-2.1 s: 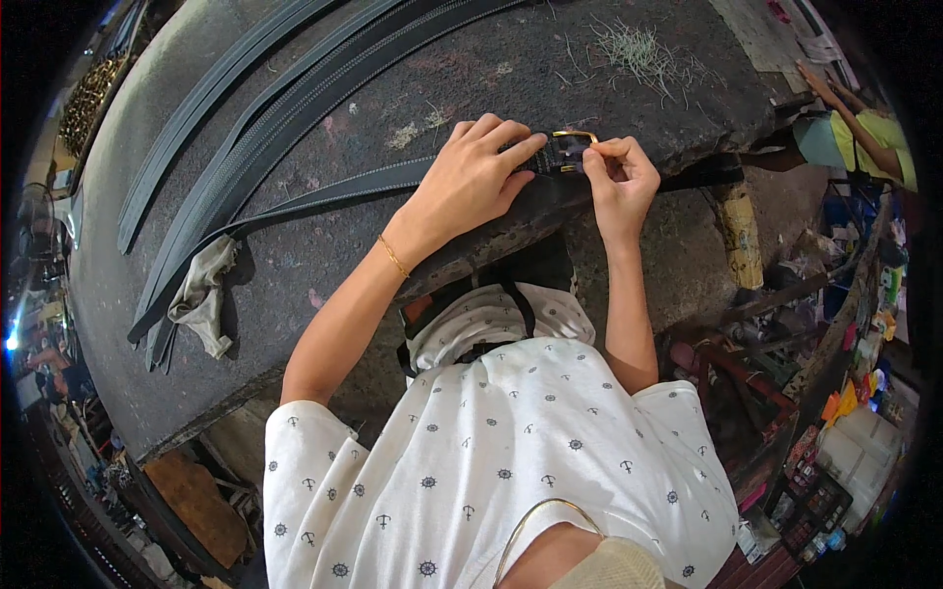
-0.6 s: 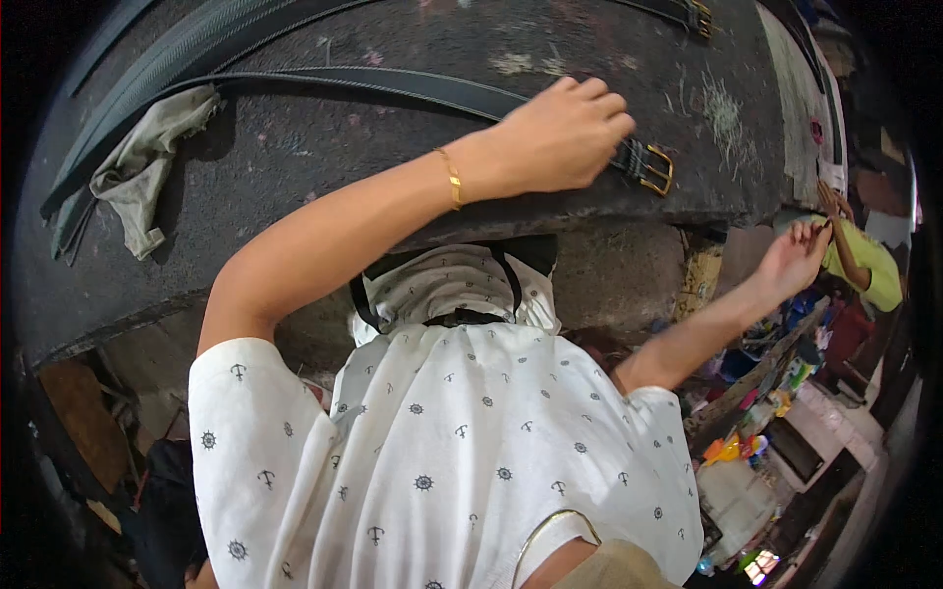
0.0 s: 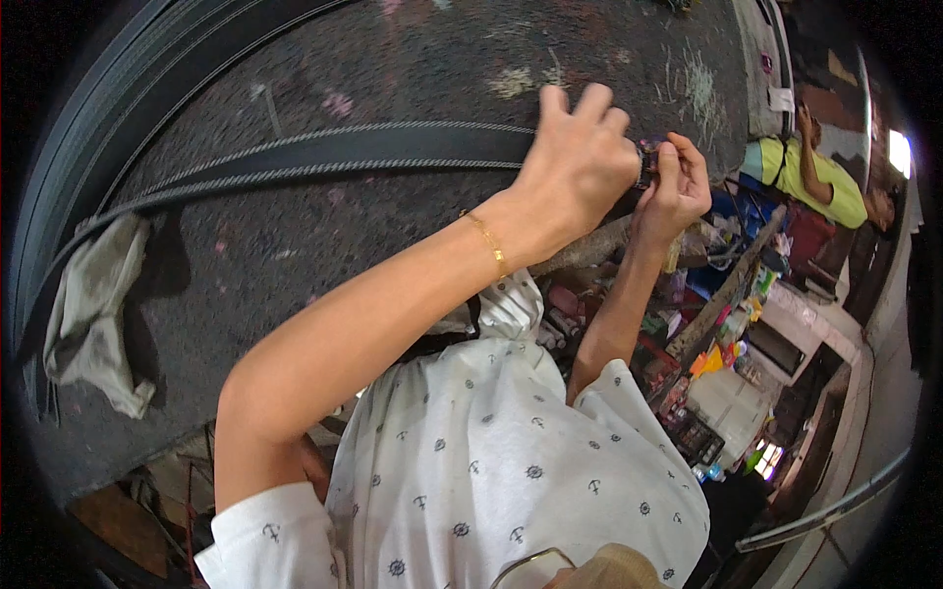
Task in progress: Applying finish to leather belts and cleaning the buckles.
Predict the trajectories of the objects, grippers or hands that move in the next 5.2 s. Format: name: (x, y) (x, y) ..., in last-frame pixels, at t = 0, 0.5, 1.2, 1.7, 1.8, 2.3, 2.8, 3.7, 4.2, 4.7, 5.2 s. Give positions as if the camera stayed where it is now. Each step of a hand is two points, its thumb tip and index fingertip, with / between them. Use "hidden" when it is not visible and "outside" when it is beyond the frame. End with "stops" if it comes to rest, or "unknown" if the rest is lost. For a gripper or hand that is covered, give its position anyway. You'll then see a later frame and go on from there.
dark grey leather belt with gold buckle: (332, 150) (374, 148) (366, 144) (363, 133) (359, 129) (344, 135) (347, 153) (367, 138) (265, 183) stops
light grey cloth rag: (96, 312) (96, 312) (96, 312) (96, 312) (96, 312) (96, 312) (96, 312) (96, 312) (96, 312) (97, 323) (116, 306)
small purple lighter: (648, 155) (636, 158) (629, 154) (631, 150) (623, 145) (647, 152) (622, 168) (662, 176) (673, 183) (668, 169) (688, 184)
left hand: (608, 168)/(609, 161) (601, 155)/(601, 148) (605, 158)/(600, 151) (592, 150)/(595, 141) (590, 147)/(592, 138) (578, 151)/(579, 142) (581, 167)/(588, 161) (600, 136)/(600, 128) (694, 50)/(704, 24) (121, 273)/(69, 253) (140, 272)/(123, 278)
right hand: (666, 143)/(670, 132) (644, 145)/(650, 143) (634, 148)/(644, 146) (632, 140)/(641, 140) (629, 137)/(636, 137) (655, 141)/(655, 139) (619, 167)/(632, 180) (672, 184)/(680, 175) (681, 191)/(682, 182) (676, 175)/(673, 165) (697, 185)/(697, 177)

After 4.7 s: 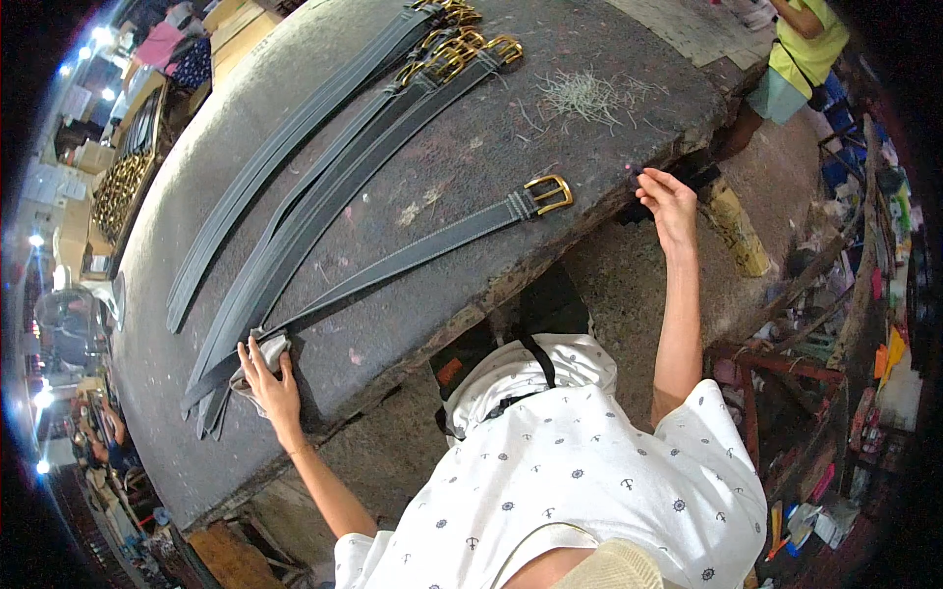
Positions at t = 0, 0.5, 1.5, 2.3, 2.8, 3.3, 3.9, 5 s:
dark grey leather belt with gold buckle: (380, 269) (380, 269) (380, 269) (380, 269) (380, 269) (380, 269) (380, 269) (341, 303)
light grey cloth rag: (262, 365) (275, 358) (410, 264) (424, 225) (409, 224) (603, 166) (412, 188) (395, 177)
small purple lighter: (637, 175) (669, 172) hidden hidden hidden (716, 197) (735, 256) (562, 144)
left hand: (282, 356)/(252, 338) (293, 355)/(283, 358) (427, 281)/(424, 244) (424, 254)/(415, 227) (411, 251)/(401, 230) (604, 195)/(612, 176) (405, 164)/(396, 140) (466, 196)/(469, 177)
right hand: (643, 174)/(642, 169) (673, 165)/(673, 159) (646, 167)/(648, 161) (662, 164)/(663, 156) (640, 182)/(638, 174) (719, 205)/(721, 200) (741, 259)/(743, 255) (568, 144)/(567, 132)

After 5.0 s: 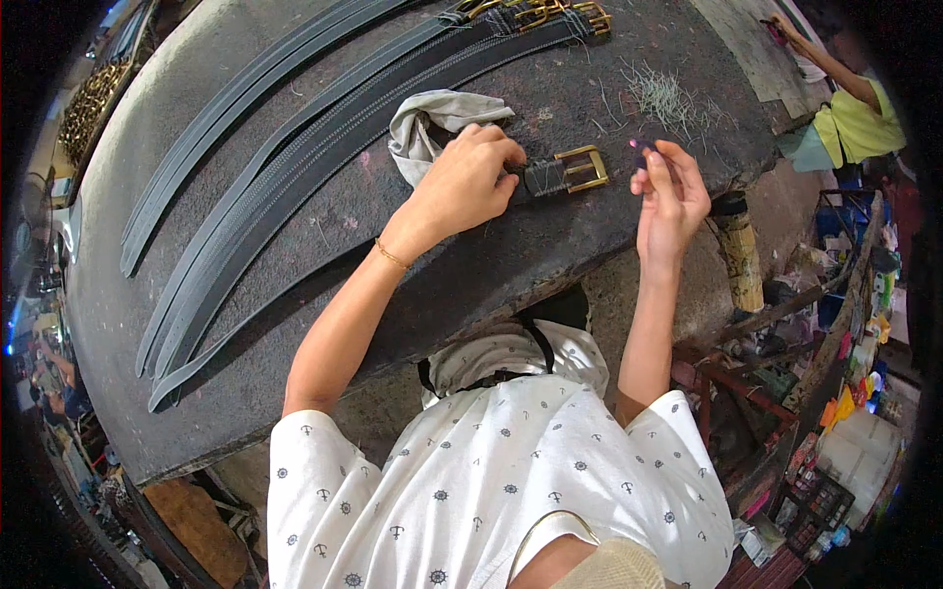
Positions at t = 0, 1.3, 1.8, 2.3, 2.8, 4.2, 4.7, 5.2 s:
dark grey leather belt with gold buckle: (332, 267) (349, 264) (307, 277) (321, 261) (348, 251) (300, 281) (346, 248) (330, 266)
small purple lighter: (647, 152) (545, 172) (687, 195) (641, 181) (571, 187) (681, 221) (662, 200) (642, 203)
left hand: (517, 171)/(523, 148) (512, 177)/(515, 167) (629, 81)/(623, 77) (547, 177)/(570, 168) (547, 183)/(549, 172) (611, 60)/(599, 53) (541, 190)/(525, 181) (535, 210)/(530, 195)
right hand: (655, 155)/(657, 141) (551, 166)/(554, 160) (696, 194)/(696, 188) (652, 179)/(653, 171) (576, 181)/(580, 180) (691, 219)/(693, 215) (672, 197)/(672, 191) (653, 198)/(653, 194)

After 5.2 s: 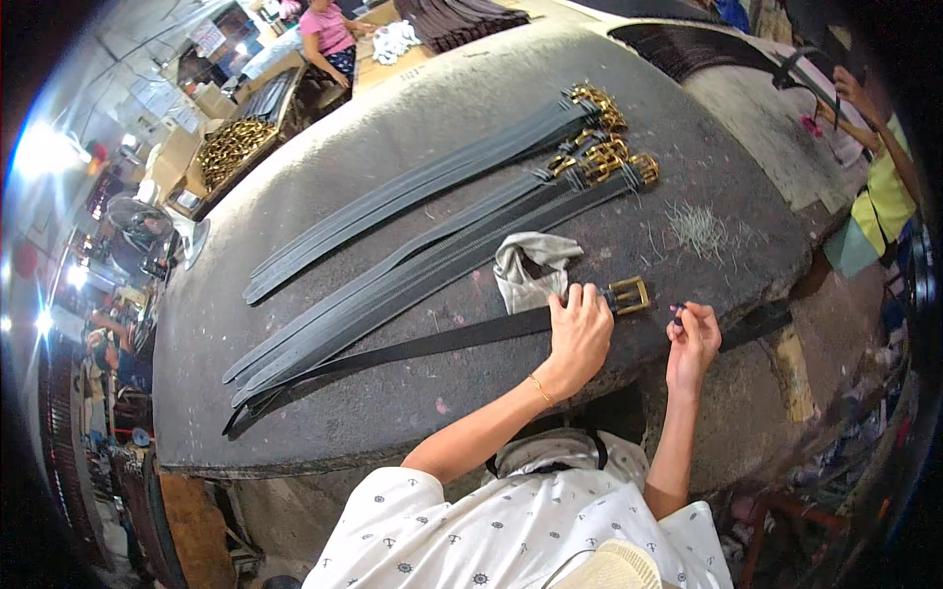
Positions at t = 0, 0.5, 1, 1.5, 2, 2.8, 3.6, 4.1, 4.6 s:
dark grey leather belt with gold buckle: (435, 343) (430, 340) (446, 338) (462, 348) (466, 354) (455, 349) (451, 335) (436, 329) (436, 329)
small purple lighter: (678, 315) (639, 263) (630, 263) (615, 283) (618, 289) (613, 308) (632, 291) (732, 349) (713, 332)
left hand: (595, 324)/(591, 312) (602, 300)/(595, 297) (602, 296)/(598, 295) (600, 311)/(595, 307) (602, 311)/(599, 308) (589, 336)/(589, 328) (587, 321)/(585, 315) (678, 215)/(690, 205) (170, 511)/(131, 458)
right hand: (686, 309)/(686, 306) (646, 259)/(646, 257) (633, 256)/(631, 256) (618, 285)/(621, 284) (622, 287)/(622, 286) (613, 307)/(616, 304) (641, 288)/(640, 284) (740, 352)/(742, 340) (725, 336)/(724, 326)

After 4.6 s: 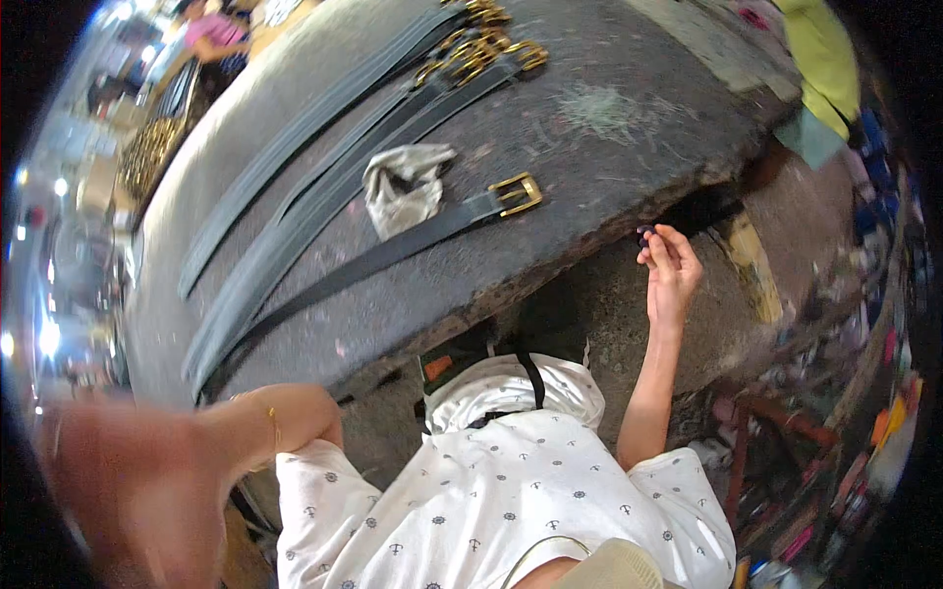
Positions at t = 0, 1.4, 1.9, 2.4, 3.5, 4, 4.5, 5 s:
dark grey leather belt with gold buckle: (365, 264) (365, 264) (365, 264) (365, 264) (358, 292) (370, 295) (395, 286) (376, 300)
small purple lighter: (647, 237) (565, 183) (563, 183) (591, 172) (596, 171) (604, 175) (573, 162) (544, 183)
left hand: (98, 463)/(68, 425) (223, 450)/(194, 426) (271, 506)/(237, 485) (218, 533)/(190, 517) (402, 301)/(384, 265) (476, 280)/(466, 242) (522, 271)/(515, 225) (513, 272)/(499, 233)
right hand: (662, 242)/(660, 230) (574, 176)/(572, 163) (570, 183)/(568, 169) (597, 175)/(592, 159) (599, 182)/(596, 175) (606, 184)/(606, 176) (575, 168)/(579, 163) (549, 188)/(554, 182)

